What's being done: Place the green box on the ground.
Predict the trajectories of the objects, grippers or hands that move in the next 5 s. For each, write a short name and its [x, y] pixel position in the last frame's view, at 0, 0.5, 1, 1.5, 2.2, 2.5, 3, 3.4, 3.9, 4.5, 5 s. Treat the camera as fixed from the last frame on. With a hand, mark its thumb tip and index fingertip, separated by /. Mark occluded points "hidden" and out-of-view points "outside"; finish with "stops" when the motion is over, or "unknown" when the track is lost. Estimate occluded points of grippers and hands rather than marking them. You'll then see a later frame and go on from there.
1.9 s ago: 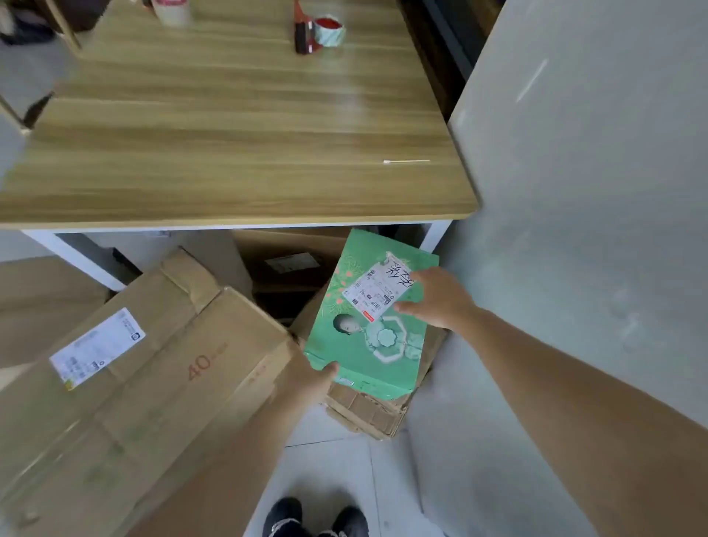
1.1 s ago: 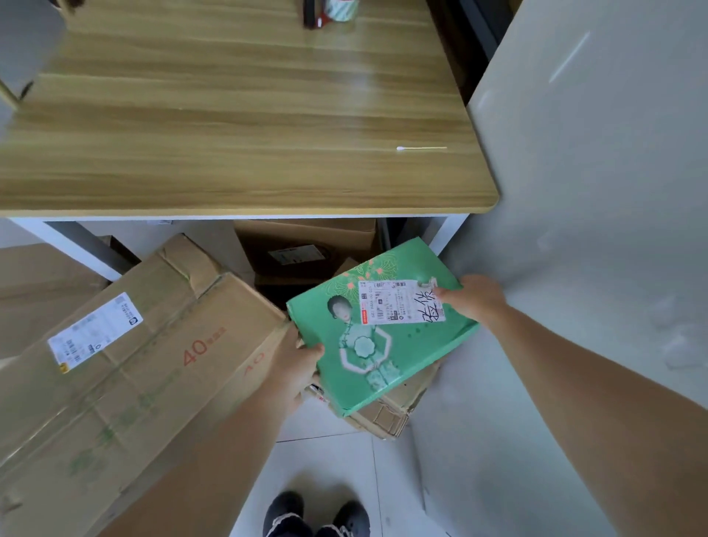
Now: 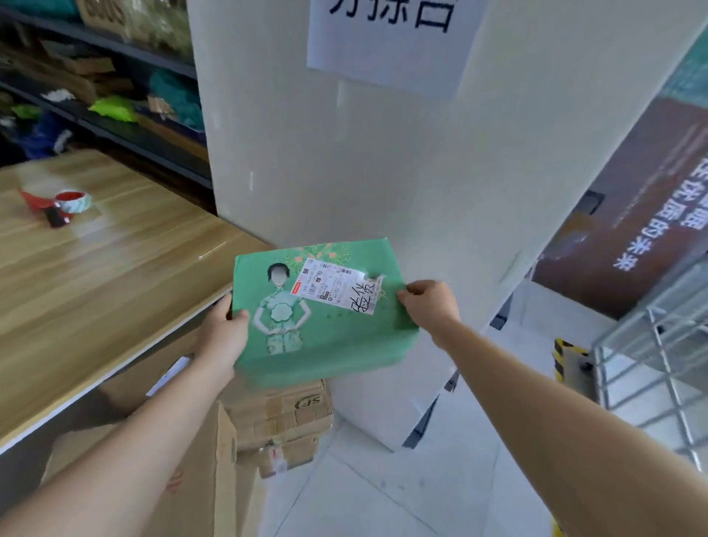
green printed box: [321, 307] [568, 454] outside hidden hidden hidden hidden outside outside outside outside
left hand: [240, 308]/[241, 287] [429, 389]/[419, 371] outside outside unknown
right hand: [403, 295]/[398, 300] outside unknown

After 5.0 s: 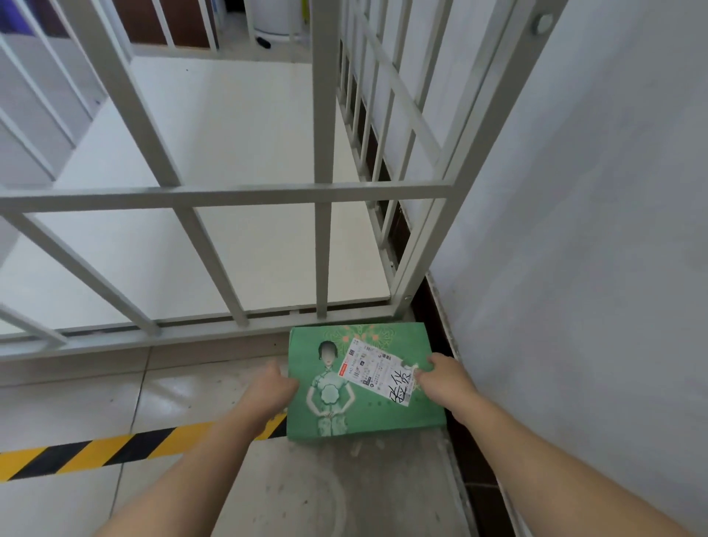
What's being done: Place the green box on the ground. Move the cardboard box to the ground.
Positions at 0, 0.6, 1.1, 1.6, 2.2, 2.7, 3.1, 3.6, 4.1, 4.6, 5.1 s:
left hand: [295, 384]/[280, 364] [175, 335]/[200, 296] unknown
right hand: [418, 371]/[416, 372] [437, 331]/[439, 316] unknown

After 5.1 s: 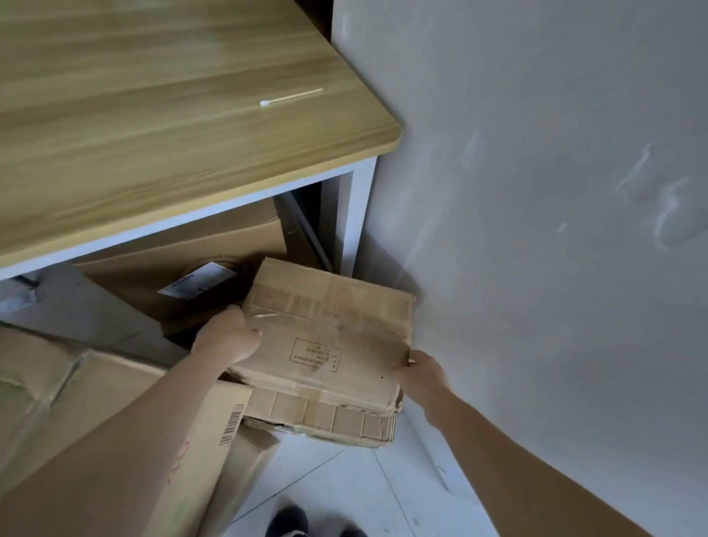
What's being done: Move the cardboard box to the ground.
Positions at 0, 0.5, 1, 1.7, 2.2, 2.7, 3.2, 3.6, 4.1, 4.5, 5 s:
small SF cardboard box: [329, 332] [346, 305] [395, 277] hidden hidden hidden hidden hidden hidden hidden hidden
left hand: [258, 327]/[242, 319] [235, 288]/[235, 292] [160, 216]/[190, 240] unknown
right hand: [397, 373]/[394, 361] [465, 338]/[467, 309] [688, 422]/[688, 327] unknown

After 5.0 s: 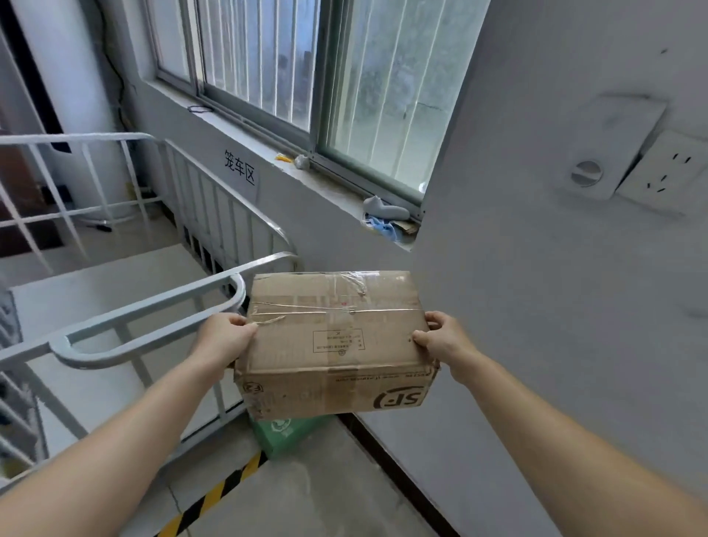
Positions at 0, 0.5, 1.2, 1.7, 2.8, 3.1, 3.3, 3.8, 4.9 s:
small SF cardboard box: [336, 335] [326, 333] [297, 362] [292, 381] [292, 363] [292, 363] [292, 363] [292, 363] hidden
left hand: [258, 320]/[257, 324] [270, 352]/[272, 350] [269, 386]/[269, 385] [270, 401]/[267, 403] [265, 378]/[251, 381] [251, 365]/[240, 367] [236, 357]/[227, 357] [145, 376]/[131, 382] unknown
right hand: [414, 332]/[414, 317] [376, 324]/[372, 315] [325, 352]/[325, 352] [319, 375]/[317, 369] [311, 353]/[308, 343] [299, 330]/[294, 324] [289, 317]/[282, 313] [237, 301]/[222, 294] unknown

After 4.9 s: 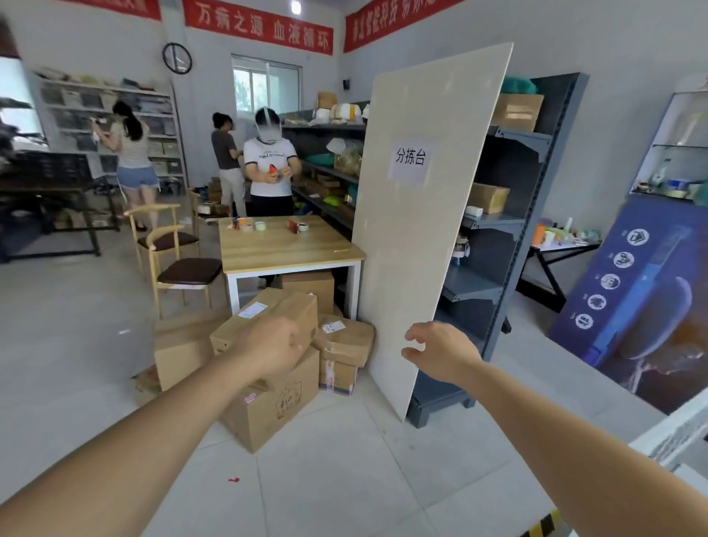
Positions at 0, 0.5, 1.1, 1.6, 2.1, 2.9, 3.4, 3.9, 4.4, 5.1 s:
large cardboard box marked 40: [265, 321] [265, 321] [265, 321] [265, 321] [265, 321] [265, 321] [234, 306] [190, 283] [146, 280] [31, 374]
left hand: [298, 339]/[298, 344] [281, 283]/[276, 289] [252, 273]/[254, 278] [249, 290]/[246, 295] [256, 324]/[249, 329] [250, 332]/[235, 341] [213, 315]/[194, 329] [165, 290]/[141, 302] [147, 289]/[135, 289] [83, 399]/[61, 410]
right hand: [405, 344]/[405, 335] [357, 274]/[359, 278] [313, 256]/[314, 259] [301, 264]/[303, 267] [296, 289]/[297, 289] [285, 295]/[293, 295] [257, 277]/[262, 276] [211, 249]/[214, 250] [154, 242]/[153, 243] [5, 299]/outside

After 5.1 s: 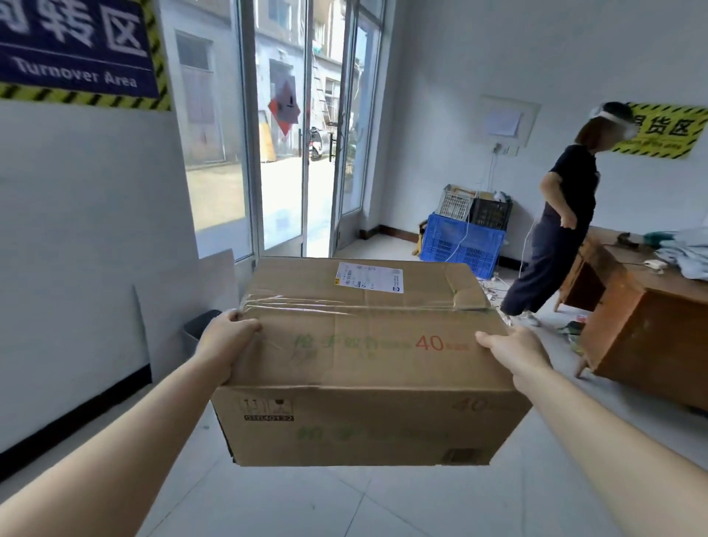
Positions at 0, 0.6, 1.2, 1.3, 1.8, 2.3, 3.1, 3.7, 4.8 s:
large cardboard box marked 40: [367, 343] [255, 301] [147, 306] [123, 313] outside outside outside outside outside
left hand: [259, 323]/[256, 312] [142, 303]/[143, 303] [1, 337]/[4, 336] outside outside outside outside outside outside
right hand: [475, 329]/[498, 331] [338, 268]/[350, 270] [224, 255]/[238, 255] [201, 258]/[213, 259] [50, 273]/[70, 276] outside outside outside outside

